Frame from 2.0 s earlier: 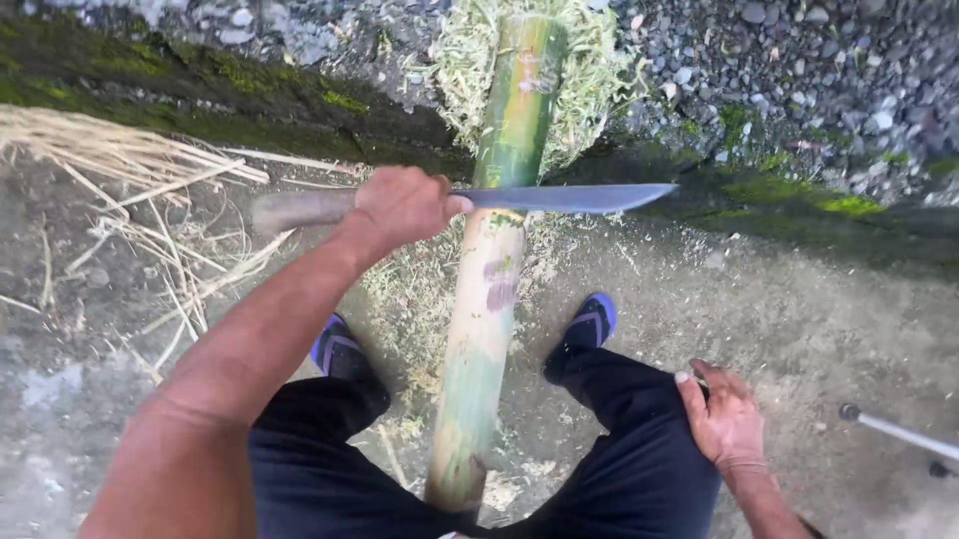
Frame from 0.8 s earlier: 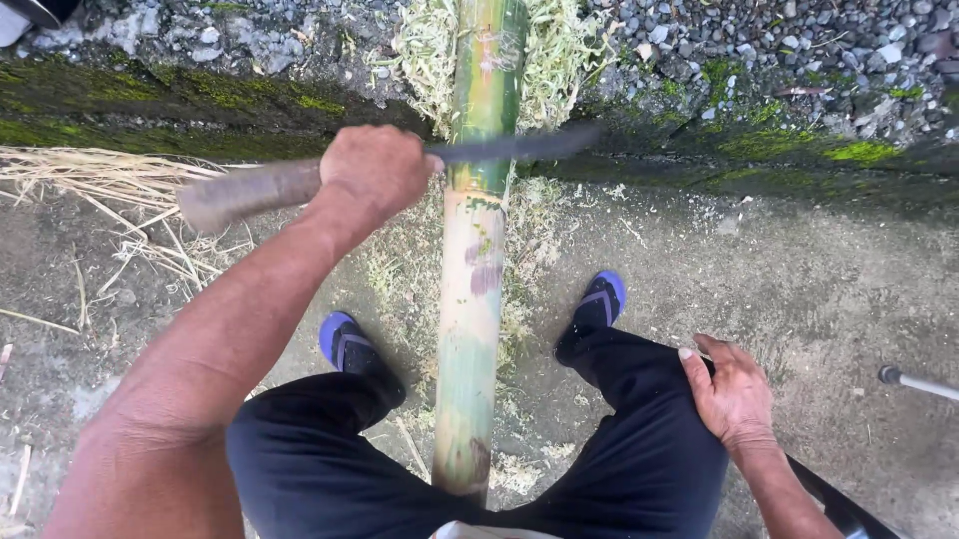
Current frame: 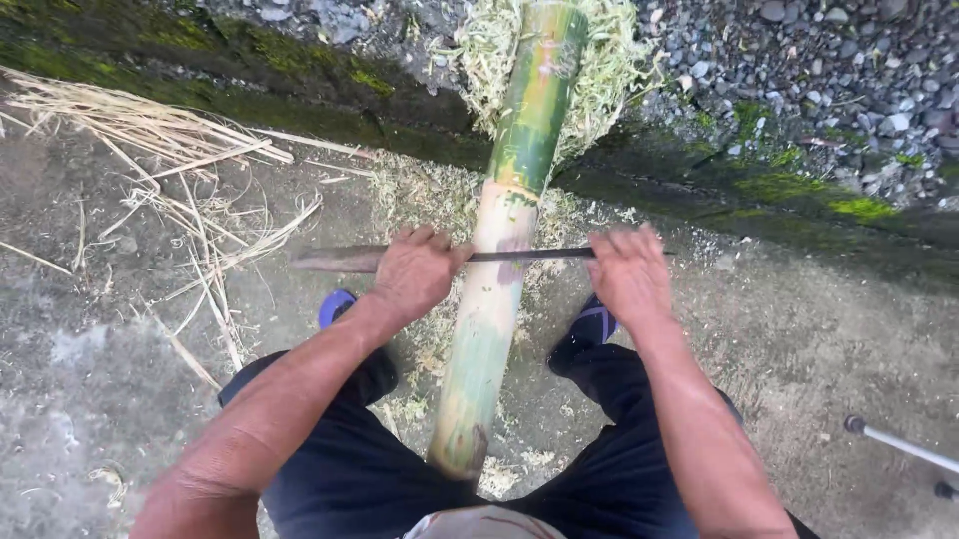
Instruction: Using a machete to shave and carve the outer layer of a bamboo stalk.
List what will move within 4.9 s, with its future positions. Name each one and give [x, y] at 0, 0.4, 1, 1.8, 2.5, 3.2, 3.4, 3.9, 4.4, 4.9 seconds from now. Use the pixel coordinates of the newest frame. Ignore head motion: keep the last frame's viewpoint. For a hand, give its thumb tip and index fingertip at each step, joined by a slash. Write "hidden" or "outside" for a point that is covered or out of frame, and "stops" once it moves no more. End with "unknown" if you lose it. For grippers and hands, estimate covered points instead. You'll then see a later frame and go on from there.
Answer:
machete with wooden handle: [482, 256] [482, 263] [475, 247] [477, 260] [479, 260] [476, 214] [476, 255] [477, 225] [479, 254] [481, 242]
left hand: [449, 263]/[465, 249] [430, 274]/[415, 254] [406, 232]/[393, 240] [403, 239]/[393, 245] [399, 239]/[390, 253] [405, 204]/[396, 210] [398, 240]/[390, 243] [408, 209]/[400, 208] [397, 243]/[390, 246] [406, 233]/[400, 240]
right hand: [588, 271]/[602, 222] [587, 276]/[582, 250] [598, 258]/[595, 245] [602, 270]/[594, 262] [604, 270]/[595, 258] [611, 216]/[601, 210] [598, 261]/[586, 246] [613, 237]/[612, 233] [598, 249]/[594, 242] [605, 248]/[598, 241]

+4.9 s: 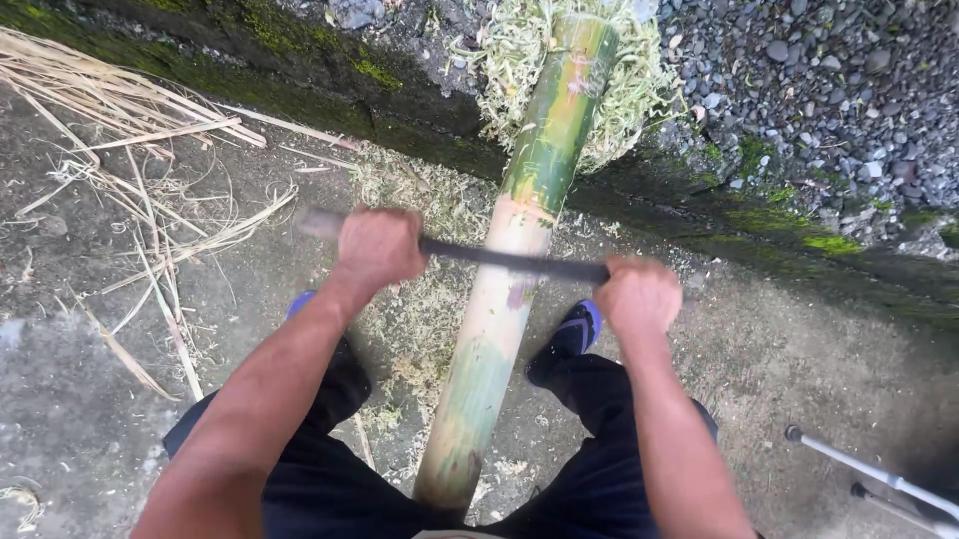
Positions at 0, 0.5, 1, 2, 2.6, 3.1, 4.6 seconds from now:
machete with wooden handle: [491, 258] [495, 232] [500, 218] [510, 186] [512, 224] [488, 286] [501, 262]
left hand: [411, 242]/[405, 249] [409, 229]/[404, 232] [418, 207]/[416, 208] [420, 195]/[416, 188] [423, 217]/[414, 221] [410, 271]/[398, 272] [424, 266]/[418, 259]
right hand: [616, 273]/[609, 264] [618, 248]/[613, 244] [623, 233]/[621, 233] [638, 186]/[629, 180] [640, 226]/[634, 227] [610, 291]/[605, 295] [611, 253]/[612, 261]

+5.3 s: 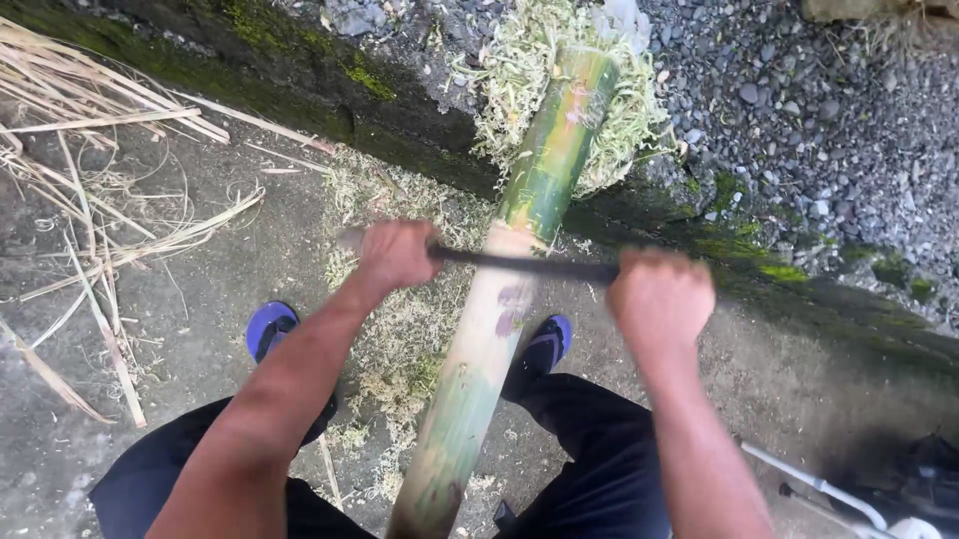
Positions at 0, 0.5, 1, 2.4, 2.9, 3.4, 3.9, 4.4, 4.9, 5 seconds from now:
machete with wooden handle: [518, 265] [499, 312] [483, 305] [471, 303] [474, 292] [484, 267] [474, 289] [483, 253] [477, 263] [493, 227]
left hand: [422, 263]/[426, 259] [412, 289]/[410, 287] [395, 283]/[386, 279] [399, 277]/[385, 277] [394, 267]/[383, 267] [401, 251]/[388, 253] [388, 272]/[374, 270] [398, 233]/[387, 235] [392, 245]/[383, 248] [397, 224]/[384, 231]
right hand: [634, 264]/[636, 276] [617, 304]/[617, 310] [589, 317]/[587, 303] [578, 311]/[575, 307] [583, 298]/[580, 304] [595, 275]/[588, 269] [586, 294]/[580, 284] [597, 271]/[596, 268] [584, 273]/[582, 274] [601, 243]/[594, 244]

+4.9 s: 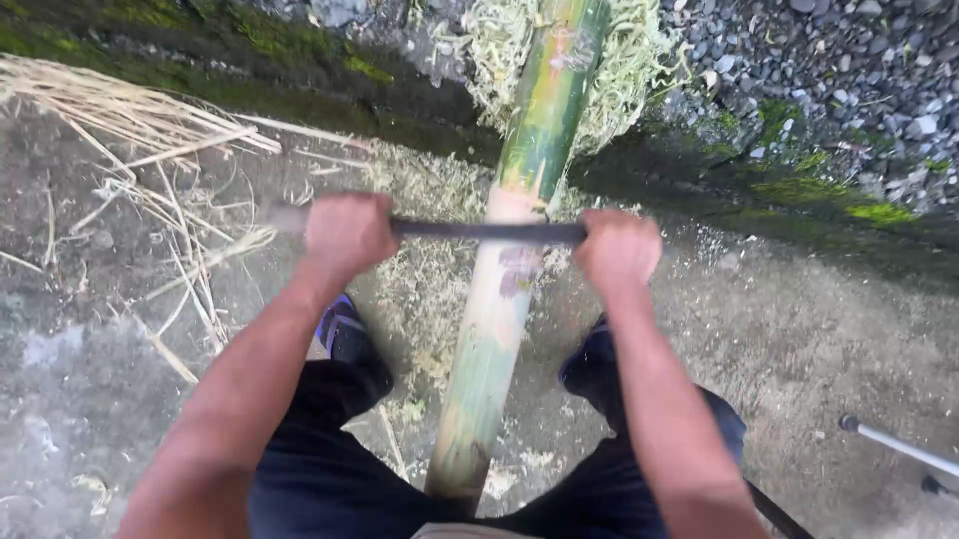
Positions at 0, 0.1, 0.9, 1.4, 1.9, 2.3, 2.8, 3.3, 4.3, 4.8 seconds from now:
machete with wooden handle: [474, 231] [484, 193] [484, 205] [493, 197] [493, 183] [436, 322] [453, 263] [455, 295] [457, 311] [453, 324]
left hand: [389, 220]/[382, 223] [392, 199]/[382, 208] [399, 197]/[388, 197] [395, 201]/[393, 196] [401, 183]/[392, 184] [368, 304]/[348, 315] [378, 256]/[369, 264] [377, 276]/[361, 281] [376, 298]/[367, 305] [374, 311]/[366, 308]
right hand: [591, 232]/[589, 234] [604, 198]/[596, 200] [604, 207]/[596, 200] [613, 189]/[609, 188] [616, 183]/[609, 179] [546, 326]/[548, 317] [572, 279]/[564, 276] [578, 301]/[568, 283] [566, 313]/[565, 300] [564, 332]/[558, 321]

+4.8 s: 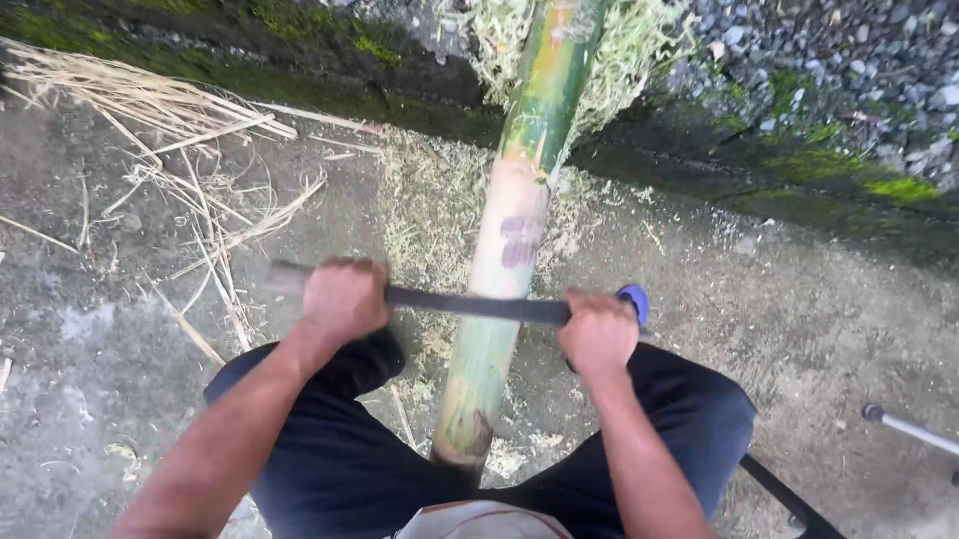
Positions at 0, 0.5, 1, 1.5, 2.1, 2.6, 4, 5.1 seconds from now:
machete with wooden handle: [458, 304] [479, 219] [488, 201] [442, 268] [448, 255] [442, 266] [448, 222] [431, 200]
left hand: [380, 292]/[372, 289] [400, 221]/[388, 222] [396, 215]/[393, 215] [378, 263]/[367, 272] [372, 262]/[369, 259] [367, 249]/[361, 251] [381, 206]/[378, 209] [356, 195]/[344, 198]
right hand: [573, 311]/[567, 300] [607, 211]/[603, 216] [593, 191]/[599, 197] [565, 279]/[558, 265] [567, 257]/[567, 243] [569, 264]/[558, 251] [563, 272]/[576, 216] [753, 313]/[765, 293]

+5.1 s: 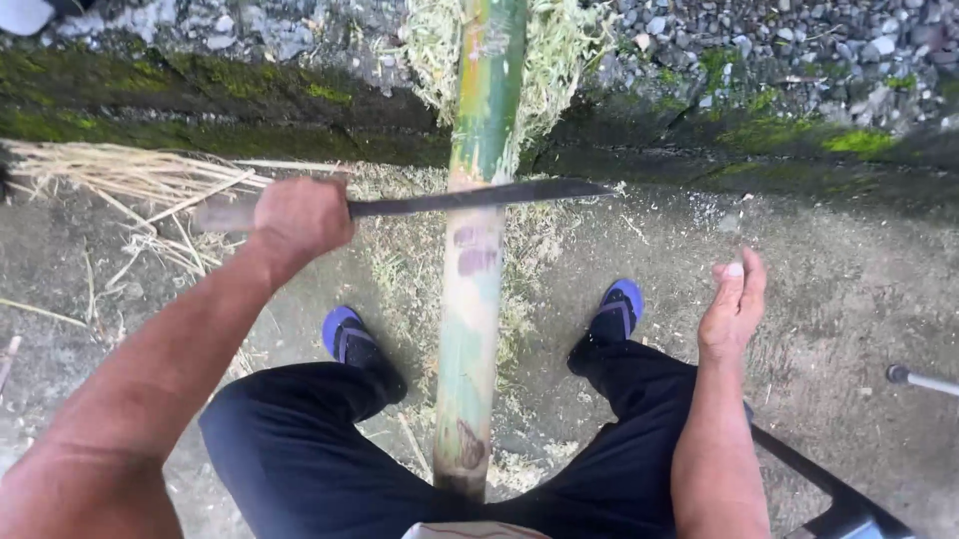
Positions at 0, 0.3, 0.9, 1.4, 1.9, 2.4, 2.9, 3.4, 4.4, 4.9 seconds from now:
machete with wooden handle: [412, 204] [436, 277] [499, 254] [515, 248] [504, 231] [497, 249] [507, 293] [512, 286] [498, 270] [487, 212]
left hand: [343, 205]/[333, 211] [359, 258]/[355, 260] [394, 282]/[382, 274] [412, 277]/[402, 271] [408, 267]/[406, 260] [406, 275]/[399, 265] [406, 295]/[407, 292] [409, 252]/[408, 262] [401, 236]/[405, 245] [391, 227]/[392, 232]
right hand: [736, 270]/[745, 251] [739, 295]/[731, 281] [739, 259]/[745, 239] [702, 268]/[684, 263] [491, 340]/[499, 324] [462, 337]/[492, 288] stops

